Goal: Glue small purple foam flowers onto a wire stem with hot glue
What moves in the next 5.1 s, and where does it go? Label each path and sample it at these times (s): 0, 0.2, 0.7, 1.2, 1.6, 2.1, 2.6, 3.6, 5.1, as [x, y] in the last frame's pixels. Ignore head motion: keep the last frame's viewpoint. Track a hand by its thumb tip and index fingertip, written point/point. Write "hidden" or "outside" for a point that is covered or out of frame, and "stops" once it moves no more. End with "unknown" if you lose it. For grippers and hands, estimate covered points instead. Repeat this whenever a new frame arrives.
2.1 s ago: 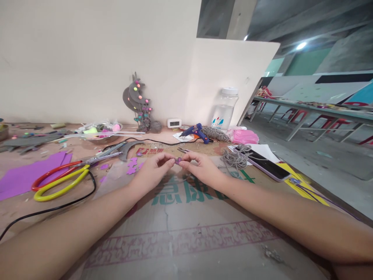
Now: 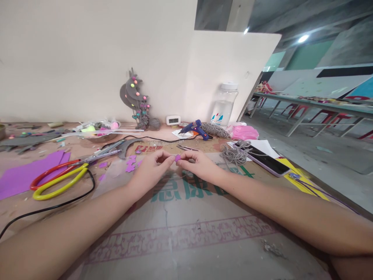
right hand: [177, 162]/[178, 166] [178, 158]/[179, 166] [177, 162]/[177, 166] [180, 159]/[180, 163] [181, 156]/[181, 159] [178, 163]/[180, 166] [184, 166]/[180, 167] [179, 158]/[182, 161] [181, 158]/[184, 159]

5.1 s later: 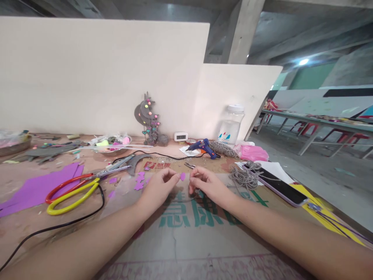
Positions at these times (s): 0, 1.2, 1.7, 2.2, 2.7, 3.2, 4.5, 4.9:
blue hot glue gun: [202, 145] [202, 145] [202, 145] [204, 145] [205, 137] [216, 168] [209, 181] [210, 181]
left hand: [181, 174]/[178, 180] [180, 174]/[179, 181] [181, 175]/[179, 182] [181, 175]/[179, 182] [181, 174]/[180, 181] [177, 170]/[176, 178] stops
right hand: [190, 179]/[193, 181] [198, 176]/[194, 176] [199, 179]/[192, 177] [211, 154]/[209, 147] [204, 145]/[204, 146] [208, 174]/[209, 174] [201, 188]/[209, 188] [202, 188]/[211, 189]

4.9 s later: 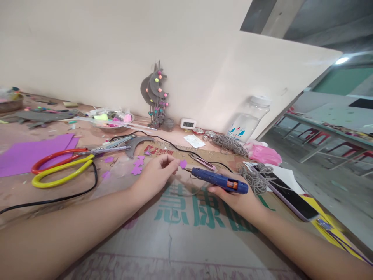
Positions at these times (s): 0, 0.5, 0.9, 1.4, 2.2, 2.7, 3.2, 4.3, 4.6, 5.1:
blue hot glue gun: [218, 180] [218, 180] [217, 180] [218, 179] [219, 175] [236, 146] [212, 138] [215, 139] stops
thin gray wire stem: [212, 183] [212, 183] [212, 183] [212, 183] [212, 183] [212, 183] [212, 183] [186, 185] stops
right hand: [208, 186]/[217, 189] [206, 186]/[217, 188] [208, 187]/[217, 188] [208, 184]/[216, 184] [210, 179]/[210, 174] [228, 150]/[224, 153] [211, 140]/[213, 140] [198, 184]/[195, 190] [197, 183]/[192, 183] [198, 179]/[190, 179]

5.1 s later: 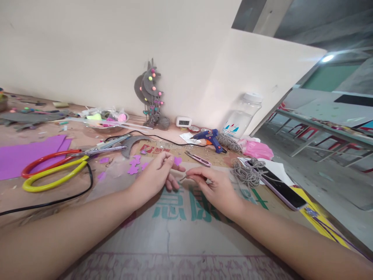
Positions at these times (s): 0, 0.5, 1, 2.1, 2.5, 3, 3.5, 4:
small purple foam flower: [177, 161] [181, 165] [178, 162] [184, 170] [184, 170] [185, 173] [186, 174] [187, 171]
thin gray wire stem: [183, 179] [184, 179] [182, 181] [186, 177] [185, 178] [186, 179] [189, 176] [191, 170]
left hand: [178, 157]/[176, 164] [179, 160]/[178, 168] [176, 158]/[175, 164] [180, 167]/[179, 173] [180, 167]/[179, 173] [182, 168]/[180, 175] [183, 170]/[181, 177] [189, 183]/[190, 170]

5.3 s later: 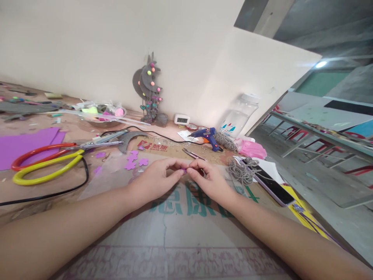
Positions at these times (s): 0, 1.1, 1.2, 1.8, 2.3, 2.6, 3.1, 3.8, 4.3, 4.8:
thin gray wire stem: hidden [188, 165] [190, 165] [188, 170] [186, 172] [188, 167] hidden hidden hidden hidden
left hand: [185, 171]/[194, 169] [181, 161]/[190, 163] [180, 161]/[189, 162] [183, 163]/[185, 169] [181, 163]/[187, 166] [181, 162]/[187, 165] [184, 167]/[187, 176] [184, 168]/[190, 172] [176, 157]/[179, 160] [184, 165]/[185, 167]
right hand: [188, 169]/[190, 174] [191, 166]/[189, 166] [195, 163]/[192, 156] [195, 168]/[190, 171] [190, 174]/[181, 169] [193, 170]/[185, 162] [189, 165]/[190, 174] [189, 166]/[188, 173] [191, 164]/[190, 170] [190, 167]/[189, 173]

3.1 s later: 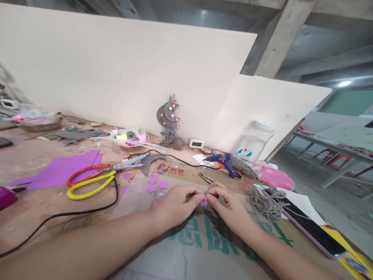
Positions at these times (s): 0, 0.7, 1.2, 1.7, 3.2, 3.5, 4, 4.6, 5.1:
small purple foam flower: [203, 202] [205, 195] [204, 191] [202, 197] [202, 191] [201, 189] [202, 193] [203, 190] [199, 184]
left hand: [202, 194]/[205, 204] [202, 195]/[208, 200] [193, 183]/[196, 186] [202, 191]/[202, 194] [199, 188]/[198, 193] [197, 185]/[196, 190] [199, 190]/[198, 194] [200, 191]/[198, 196] [196, 185]/[194, 191]
right hand: [206, 192]/[208, 201] [206, 193]/[206, 201] [209, 191]/[207, 198] [208, 194]/[207, 201] [214, 190]/[211, 194] [205, 197]/[199, 199] [204, 197]/[207, 203] [213, 189]/[207, 197] [227, 173]/[223, 177]

